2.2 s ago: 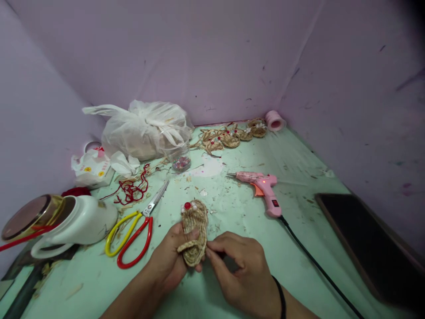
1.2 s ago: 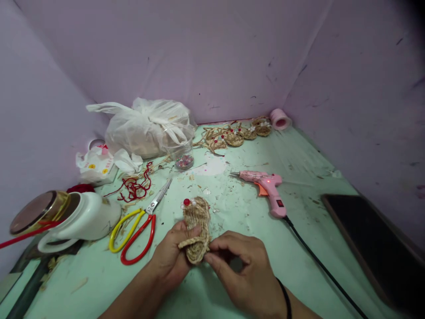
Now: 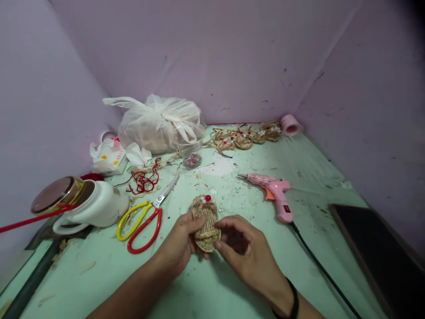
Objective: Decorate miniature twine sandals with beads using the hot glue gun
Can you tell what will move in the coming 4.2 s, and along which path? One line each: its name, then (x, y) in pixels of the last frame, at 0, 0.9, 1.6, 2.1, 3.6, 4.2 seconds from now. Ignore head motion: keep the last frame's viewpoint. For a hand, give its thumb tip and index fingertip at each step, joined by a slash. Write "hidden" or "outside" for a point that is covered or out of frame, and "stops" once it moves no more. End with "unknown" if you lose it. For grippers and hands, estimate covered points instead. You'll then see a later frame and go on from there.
left hand: (213, 217)/(215, 221) (197, 247)/(200, 247) (197, 249)/(200, 244) (199, 245)/(197, 243) (200, 254)/(201, 247) (197, 247)/(201, 242)
right hand: (217, 239)/(217, 228) (218, 244)/(220, 252) (222, 251)/(220, 244) (221, 245)/(219, 236) (221, 251)/(220, 249) (223, 246)/(221, 244)

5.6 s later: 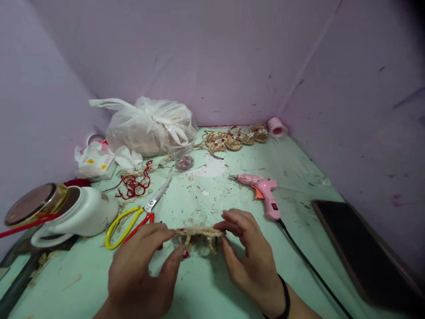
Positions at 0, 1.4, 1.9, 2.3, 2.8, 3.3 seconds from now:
miniature twine sandal with red bead: (199, 236) (184, 221) (186, 221) stops
pink hot glue gun: (262, 187) (260, 228) (257, 232) (255, 235) (252, 239) hidden
left hand: (180, 243)/(179, 233) (175, 227)/(181, 222) (176, 228)/(184, 224) stops
right hand: (226, 238)/(223, 216) (262, 241)/(257, 248) unknown

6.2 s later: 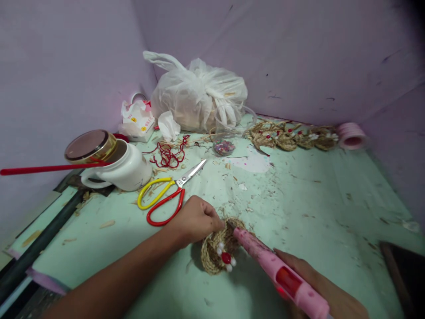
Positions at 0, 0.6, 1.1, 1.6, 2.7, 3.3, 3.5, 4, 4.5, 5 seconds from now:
miniature twine sandal with red bead: (220, 246) (220, 246) (231, 237) (230, 236) (236, 228) (260, 212) (263, 211) (263, 210) (250, 198) (256, 194)
pink hot glue gun: hidden hidden (329, 228) hidden (316, 205) (314, 197) stops
scissors with red and yellow handles: (173, 191) (173, 191) (173, 191) (173, 191) (173, 191) (173, 191) (177, 186) (213, 212) (226, 220) (226, 220)
left hand: (224, 225)/(220, 231) (226, 226)/(220, 231) (229, 228)/(226, 233) (231, 224)/(227, 230) (234, 214)/(226, 219) (209, 200)/(207, 197) (173, 190)/(179, 182) (209, 221)/(210, 218) (227, 196)/(231, 185) (238, 189)/(239, 190)

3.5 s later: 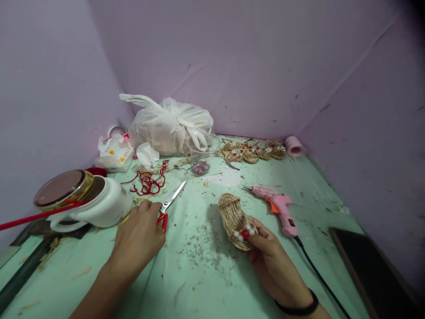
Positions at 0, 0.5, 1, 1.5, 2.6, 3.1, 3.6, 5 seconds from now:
miniature twine sandal with red bead: (236, 222) (235, 222) (226, 212) (232, 208) (228, 211) (229, 205) (220, 211) (223, 202)
scissors with red and yellow handles: (160, 213) (197, 232) (210, 241) stops
left hand: (156, 218)/(162, 208) (193, 243)/(194, 239) (206, 215)/(209, 203) (216, 205)/(218, 206) (213, 207)/(214, 212) (215, 208)/(209, 216) (212, 211)/(206, 217) (215, 205)/(216, 206)
right hand: (242, 231)/(238, 217) (239, 232)/(236, 222) (240, 213)/(232, 208) (240, 210)/(234, 206) (238, 214)/(231, 209) (257, 210)/(251, 186) (229, 225)/(223, 217) (233, 208)/(229, 211)

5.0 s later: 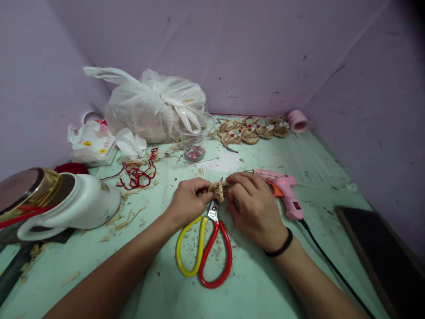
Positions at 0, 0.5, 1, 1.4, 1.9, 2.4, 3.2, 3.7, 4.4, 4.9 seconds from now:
miniature twine sandal with red bead: (220, 190) (217, 194) (218, 194) (218, 195) (228, 177) (229, 214) (214, 199) (225, 211) (221, 220) (212, 210)
left hand: (211, 194)/(213, 195) (210, 198)/(206, 205) (209, 199)/(206, 206) (210, 199)/(207, 206) (220, 200)/(215, 203) (215, 214)/(214, 212) (207, 215)/(203, 203) (212, 221)/(209, 210) (210, 236)/(216, 228) (203, 227)/(210, 218)
right hand: (232, 196)/(227, 200) (230, 198)/(229, 209) (231, 198)/(231, 212) (229, 199)/(230, 210) (253, 199)/(256, 180) (238, 215)/(234, 212) (247, 215)/(246, 218) (244, 218)/(243, 225) (256, 212)/(254, 208) (317, 189)/(304, 201)

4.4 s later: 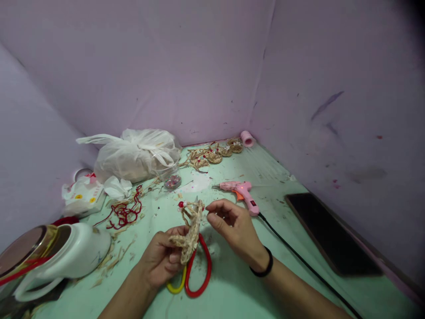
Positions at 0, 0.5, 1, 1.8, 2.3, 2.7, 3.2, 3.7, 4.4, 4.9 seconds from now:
miniature twine sandal with red bead: (191, 230) (184, 224) (193, 222) (194, 222) (196, 222) (196, 221) (193, 221) (198, 220) (217, 199) (219, 201)
scissors with red and yellow handles: (195, 257) (195, 257) (195, 257) (195, 257) (195, 257) (195, 257) (195, 257) (195, 257) (168, 238) (170, 240)
left hand: (184, 245)/(189, 237) (178, 239)/(184, 232) (187, 226)/(183, 226) (188, 229)/(185, 228) (191, 229)/(187, 227) (186, 225)/(188, 228) (186, 233)/(187, 226) (186, 228)/(195, 235) (161, 256)/(167, 222) (179, 244)/(175, 233)
right hand: (207, 215)/(208, 213) (238, 189)/(238, 199) (203, 228)/(205, 220) (193, 238)/(199, 237) (196, 234)/(208, 235) (195, 231)/(207, 232) (208, 209)/(213, 215) (204, 221)/(198, 210) (218, 199)/(221, 185) (217, 205)/(224, 187)

